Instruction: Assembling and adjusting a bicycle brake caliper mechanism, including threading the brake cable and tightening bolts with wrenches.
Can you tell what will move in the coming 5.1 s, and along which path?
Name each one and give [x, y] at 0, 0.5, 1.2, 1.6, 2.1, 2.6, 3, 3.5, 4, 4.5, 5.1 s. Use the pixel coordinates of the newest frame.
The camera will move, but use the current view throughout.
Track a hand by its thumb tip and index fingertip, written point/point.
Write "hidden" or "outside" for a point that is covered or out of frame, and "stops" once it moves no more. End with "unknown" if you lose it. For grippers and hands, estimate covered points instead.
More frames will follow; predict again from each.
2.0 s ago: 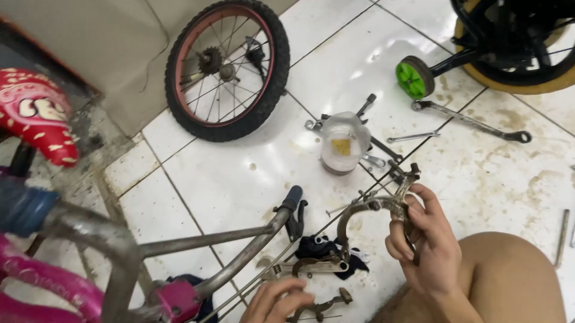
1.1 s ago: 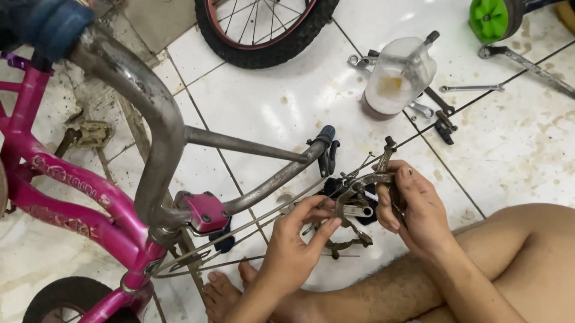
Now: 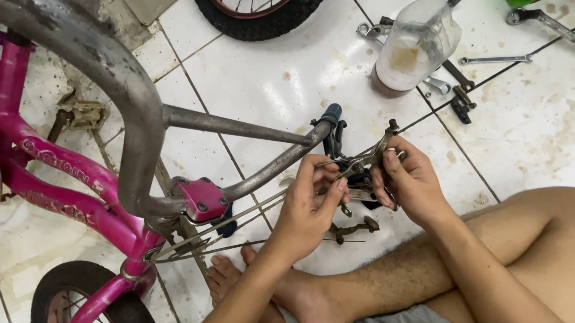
metal bicycle brake caliper: [368, 162] [373, 161] [391, 177] [393, 185] [393, 192] [371, 181] [369, 184] [365, 188] [357, 187] [354, 179] [357, 162]
left hand: [340, 181]/[336, 169] [327, 185]/[343, 169] [361, 221]/[371, 205] [374, 226]/[383, 215] [384, 223]/[385, 213] [335, 214]/[337, 220] [341, 218]/[342, 186] [365, 228]/[364, 179] [365, 221]/[358, 180] [350, 209]/[355, 174] [346, 178]/[353, 154]
right hand: [390, 149]/[384, 158] [398, 152]/[388, 155] [417, 156]/[397, 161] [410, 158]/[393, 165] [405, 170]/[387, 182] [401, 152]/[374, 166] [400, 154]/[374, 171] [388, 160]/[362, 162] [376, 161]/[371, 176] [371, 163]/[362, 171] [370, 164]/[365, 148]

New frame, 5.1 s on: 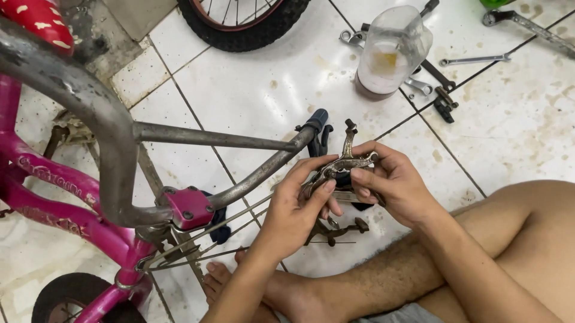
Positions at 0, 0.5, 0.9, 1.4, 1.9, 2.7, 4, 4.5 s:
metal bicycle brake caliper: [340, 167] [331, 171] [331, 170] [340, 161] [338, 162] [334, 173] [332, 175] [331, 180]
left hand: [328, 182]/[335, 159] [325, 195]/[327, 159] [308, 194]/[314, 151] [312, 192]/[320, 165] [302, 192]/[315, 166] [294, 193]/[309, 169] [304, 200]/[300, 172] [298, 199]/[295, 175]
right hand: [353, 168]/[348, 153] [349, 175]/[343, 165] [351, 172]/[345, 162] [361, 159]/[352, 163] [368, 172]/[352, 150] [363, 167]/[345, 167] [360, 200]/[340, 170] [356, 203]/[333, 183]

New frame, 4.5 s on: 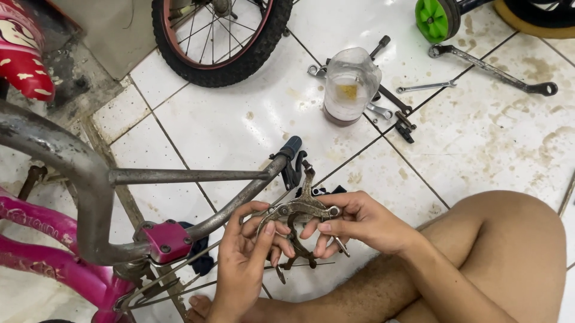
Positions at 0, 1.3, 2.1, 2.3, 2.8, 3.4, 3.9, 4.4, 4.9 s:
metal bicycle brake caliper: [300, 207] [304, 211] [299, 207] [300, 210] [291, 225] [296, 238] [313, 235] [311, 238] [308, 236]
left hand: [270, 228]/[267, 205] [279, 233]/[267, 208] [273, 234]/[258, 209] [273, 234]/[261, 214] [280, 243]/[270, 226] [289, 250]/[282, 224] [290, 298]/[294, 195] [326, 280]/[295, 201] [313, 280]/[296, 201]
right hand: [324, 228]/[303, 210] [322, 231]/[301, 204] [316, 224]/[308, 223] [315, 230]/[310, 225] [298, 246]/[303, 188] [298, 244]/[288, 224] [309, 221]/[304, 209] stops

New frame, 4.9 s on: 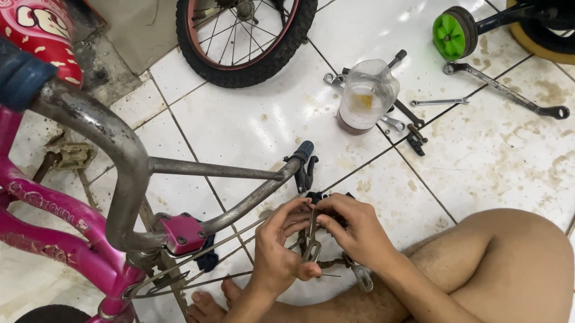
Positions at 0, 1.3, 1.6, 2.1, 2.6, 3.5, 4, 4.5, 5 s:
metal bicycle brake caliper: [318, 235] [334, 232] [329, 236] [319, 229] [314, 228] [310, 240] [320, 237] [315, 235] [313, 228]
left hand: [325, 276]/[309, 200] [340, 249]/[324, 219] [329, 255]/[320, 217] [317, 251]/[314, 215] [313, 244]/[312, 207] [302, 239]/[316, 238] [313, 247]/[323, 251] [304, 234]/[318, 256] [305, 234]/[313, 256]
right hand: [319, 221]/[316, 212] [326, 210]/[318, 197] [332, 203]/[319, 183] [363, 234]/[352, 176] [331, 220]/[319, 195] [334, 239]/[306, 229] [327, 242]/[317, 205] [331, 231]/[327, 227] [326, 229]/[322, 223]

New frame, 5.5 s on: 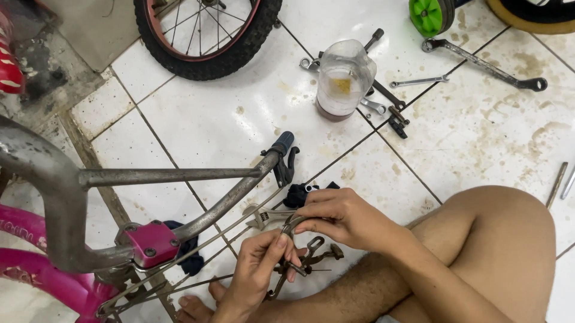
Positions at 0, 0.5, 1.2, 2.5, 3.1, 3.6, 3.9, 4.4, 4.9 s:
metal bicycle brake caliper: [290, 230] [289, 226] [295, 227] [298, 224] [290, 247] [285, 248] [284, 246] stops
left hand: [283, 239]/[289, 259] [286, 243]/[295, 257] [300, 246]/[304, 235] [272, 233]/[284, 227] [274, 215]/[281, 208] [267, 223]/[271, 209] [268, 223]/[271, 211] [266, 226]/[270, 218] [262, 229]/[265, 223]
right hand: [302, 231]/[295, 224] [296, 229]/[304, 173] [295, 249]/[277, 224] [295, 256]/[280, 218] [295, 284]/[289, 265] [287, 275]/[281, 263] [284, 270]/[279, 262] [283, 265]/[278, 265] [280, 263]/[276, 264]

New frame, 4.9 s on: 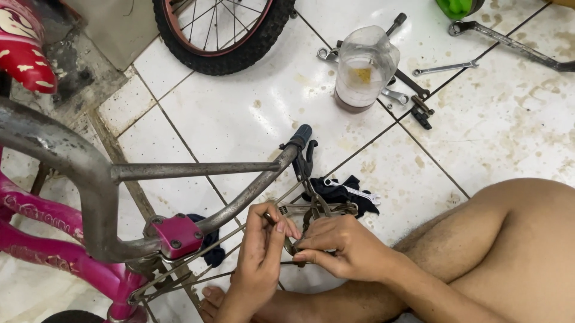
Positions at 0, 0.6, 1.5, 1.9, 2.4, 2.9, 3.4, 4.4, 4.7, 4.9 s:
left hand: [281, 224]/[284, 219] [298, 245]/[281, 226] [299, 253]/[281, 223] [301, 265]/[280, 218] [304, 281]/[275, 211] [303, 266]/[276, 210] [295, 252]/[276, 219] [291, 244]/[271, 229] stops
right hand: [299, 258]/[296, 259] [299, 259]/[295, 257] [304, 266]/[298, 264] [307, 276]/[305, 268] [312, 285]/[308, 256] [315, 265]/[305, 255] [310, 256]/[306, 250] [306, 247]/[306, 244] stops

